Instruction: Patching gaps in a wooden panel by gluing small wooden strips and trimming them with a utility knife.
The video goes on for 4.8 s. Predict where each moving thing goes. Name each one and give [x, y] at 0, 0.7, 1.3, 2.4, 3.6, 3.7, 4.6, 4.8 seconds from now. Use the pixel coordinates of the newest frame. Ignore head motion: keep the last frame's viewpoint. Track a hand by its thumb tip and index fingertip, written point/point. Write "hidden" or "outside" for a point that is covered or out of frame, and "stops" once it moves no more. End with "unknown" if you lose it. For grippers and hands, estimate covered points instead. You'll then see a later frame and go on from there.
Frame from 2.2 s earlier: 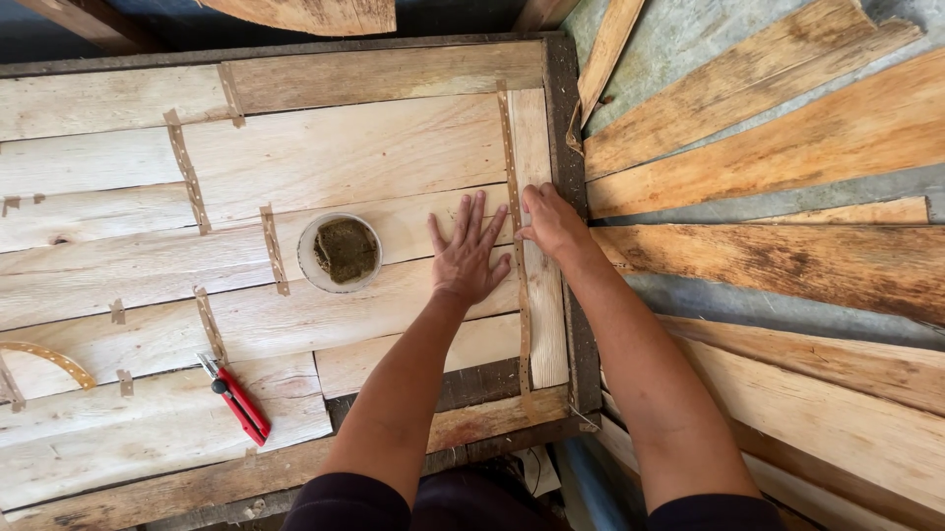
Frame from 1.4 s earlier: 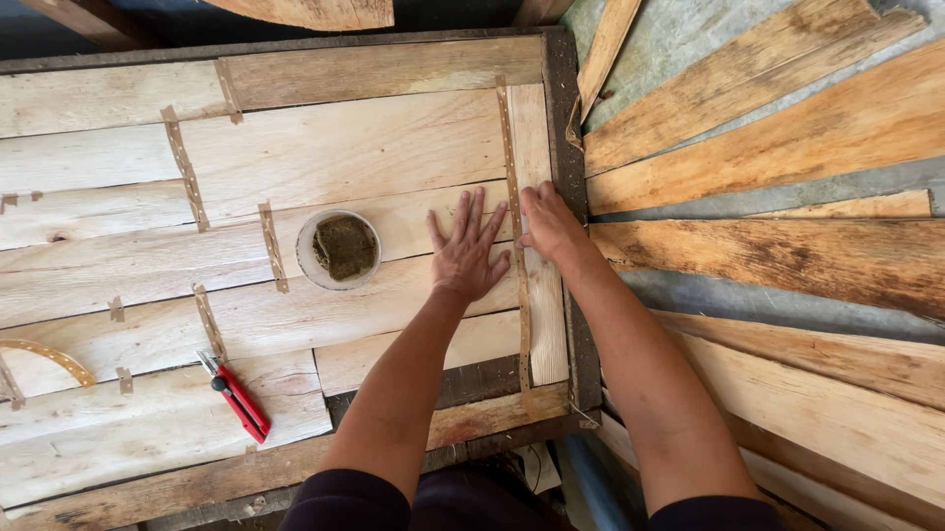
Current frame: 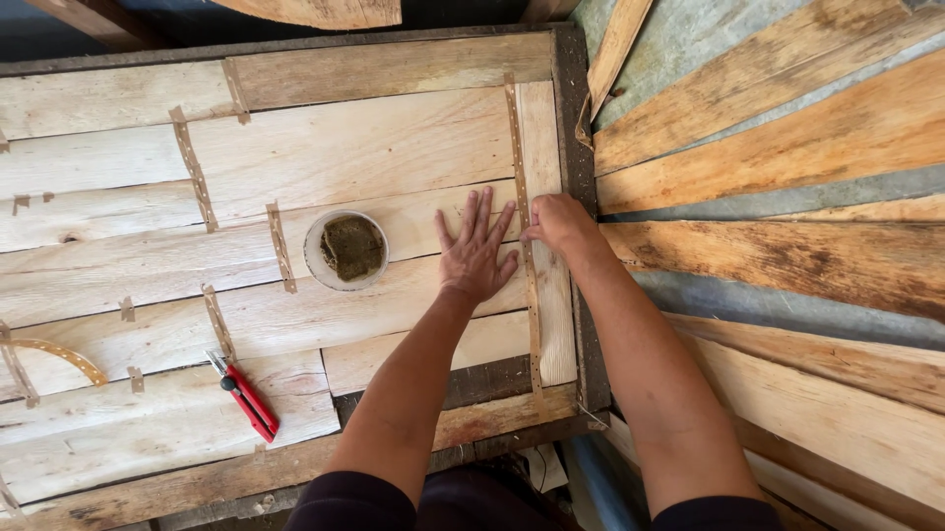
left hand: [515, 253]/[511, 202] [515, 253]/[509, 202] [514, 252]/[509, 202] [506, 250]/[499, 210] [514, 360]/[517, 316] [514, 355]/[518, 315] stops
right hand: [524, 235]/[541, 228] [527, 211]/[529, 222] [530, 239]/[535, 210] [531, 257]/[535, 214] [522, 261]/[533, 217] stops

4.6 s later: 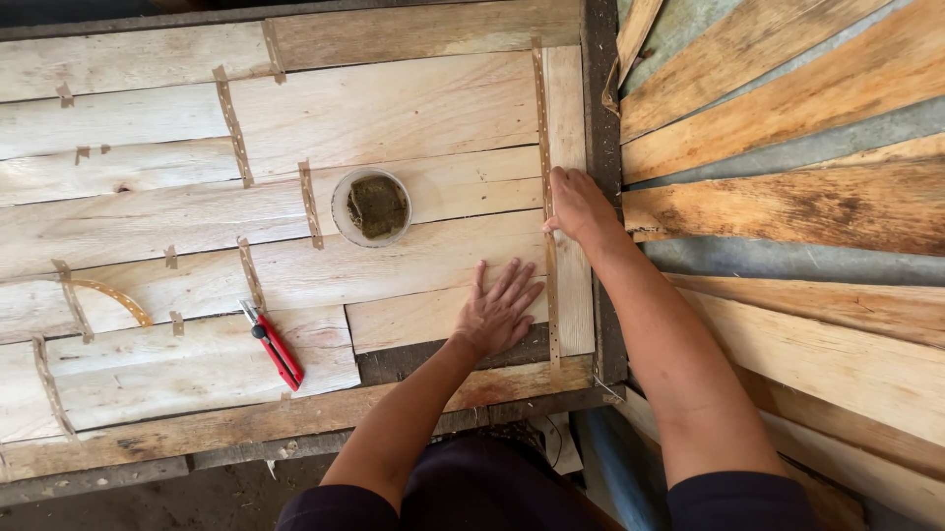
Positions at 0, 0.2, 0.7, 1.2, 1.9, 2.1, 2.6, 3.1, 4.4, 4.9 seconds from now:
right hand: [545, 231]/[557, 182] [545, 233]/[557, 188] [549, 252]/[554, 197] [555, 273]/[555, 211] [557, 291]/[557, 228] [556, 290]/[557, 228] [560, 275]/[567, 247] [548, 243]/[568, 222] [537, 200]/[569, 194] [556, 242]/[567, 225]

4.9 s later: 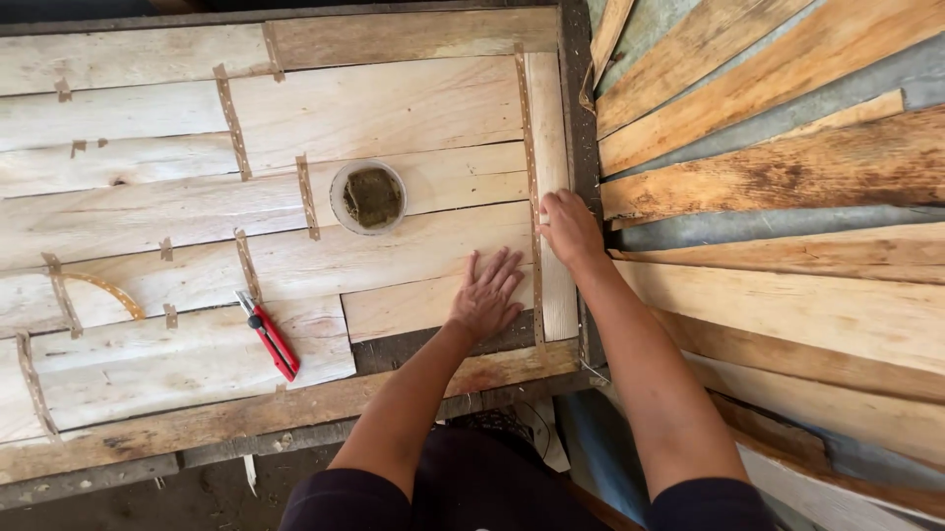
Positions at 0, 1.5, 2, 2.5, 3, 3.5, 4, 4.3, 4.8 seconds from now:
brown perforated paper tape strip: [537, 307] [535, 313] [546, 311] [541, 296] [538, 281] [536, 272] [538, 272] [537, 273] [506, 289]
left hand: [523, 304]/[522, 270] [519, 303]/[513, 294] [536, 309]/[521, 297] [545, 302]/[538, 301] [550, 298]/[543, 299] [548, 293]/[545, 293] [548, 296]/[548, 288] [537, 311]/[546, 288] [558, 317]/[556, 308]
right hand: [537, 231]/[546, 214] [523, 288]/[550, 273] [533, 270]/[554, 268] [536, 255]/[553, 268] [530, 250]/[549, 254] [525, 248]/[554, 249] [527, 249]/[555, 252] [526, 250]/[556, 250] [527, 250]/[544, 242]

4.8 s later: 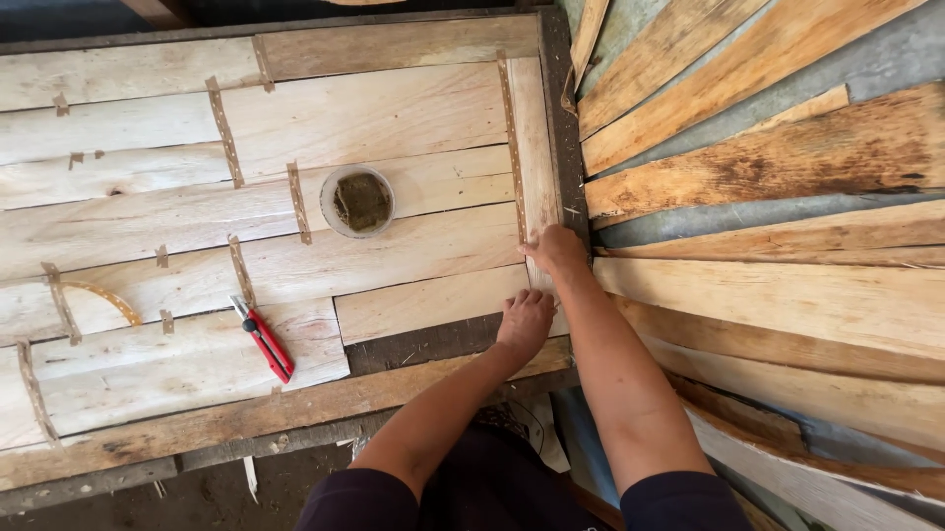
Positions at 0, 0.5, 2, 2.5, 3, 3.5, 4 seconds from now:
brown perforated paper tape strip: [497, 286] [462, 304] [415, 310] [431, 316] [416, 316] [408, 318] [358, 322]
left hand: [550, 313]/[548, 304] [462, 311]/[459, 312] [417, 326]/[411, 325] [425, 326]/[423, 331] [412, 335]/[408, 333] [406, 335]/[403, 332] [360, 330]/[357, 331]
right hand: [519, 247]/[536, 238] [522, 251]/[542, 256] [471, 306]/[476, 297] [428, 307]/[433, 306] [437, 333]/[437, 304] [437, 334]/[438, 307] [426, 329]/[430, 313]

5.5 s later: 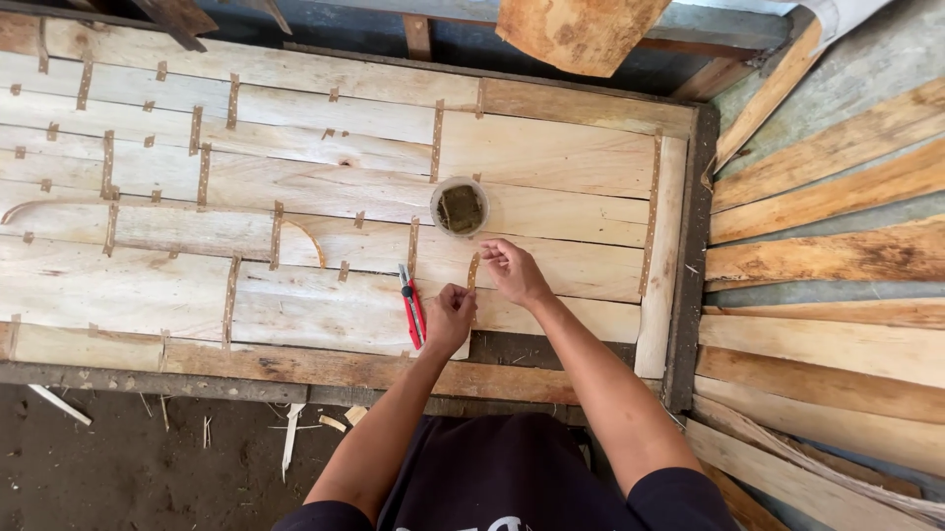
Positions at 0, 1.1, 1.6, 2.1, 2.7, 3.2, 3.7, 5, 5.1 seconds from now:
brown perforated paper tape strip: [471, 282] [450, 226] [450, 233] [458, 244] [506, 253] [555, 212] [568, 162] [566, 152] [566, 153]
left hand: [473, 293]/[470, 299] [452, 225]/[449, 248] [455, 225]/[448, 247] [459, 249]/[459, 264] [509, 251]/[507, 264] [558, 203]/[556, 219] [572, 149]/[569, 167] [566, 149]/[563, 162] [566, 149]/[563, 162]
right hand: [488, 257]/[483, 242] [448, 216]/[483, 175] [448, 210]/[486, 177] [469, 184]/[485, 182] [521, 211]/[525, 213] [563, 163]/[571, 165] [566, 116]/[574, 116] [564, 108]/[578, 106] [564, 111]/[579, 106]

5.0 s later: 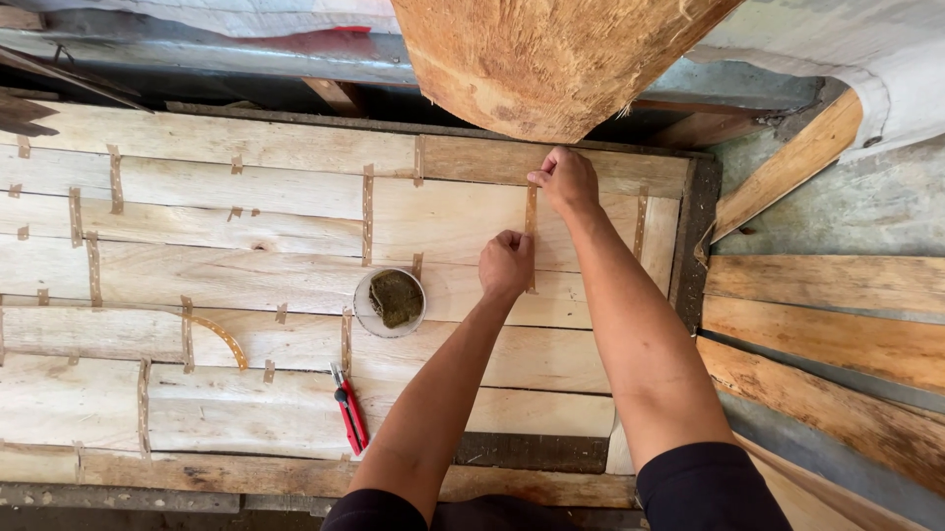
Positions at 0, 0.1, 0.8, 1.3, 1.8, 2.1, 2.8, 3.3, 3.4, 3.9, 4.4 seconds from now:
brown perforated paper tape strip: [530, 233] [530, 234] [533, 232] [544, 253] [522, 253] [521, 253] [406, 316] [398, 306] [398, 307] [395, 316] [397, 346]
left hand: [529, 234]/[526, 244] [529, 234]/[526, 244] [541, 242]/[533, 248] [544, 261]/[539, 264] [524, 247]/[517, 254] [523, 249]/[516, 256] [406, 313]/[403, 321] [400, 309]/[384, 324] [399, 311]/[384, 323] [396, 312]/[387, 319] [405, 327]/[399, 333]
right hand: [529, 176]/[546, 174] [529, 180]/[546, 174] [522, 204]/[546, 184] [520, 201]/[546, 182] [526, 194]/[550, 183] [526, 177]/[552, 178] [462, 261]/[471, 249] [392, 308]/[426, 279] [391, 303]/[425, 277] [393, 294]/[426, 275] [399, 279]/[426, 270]

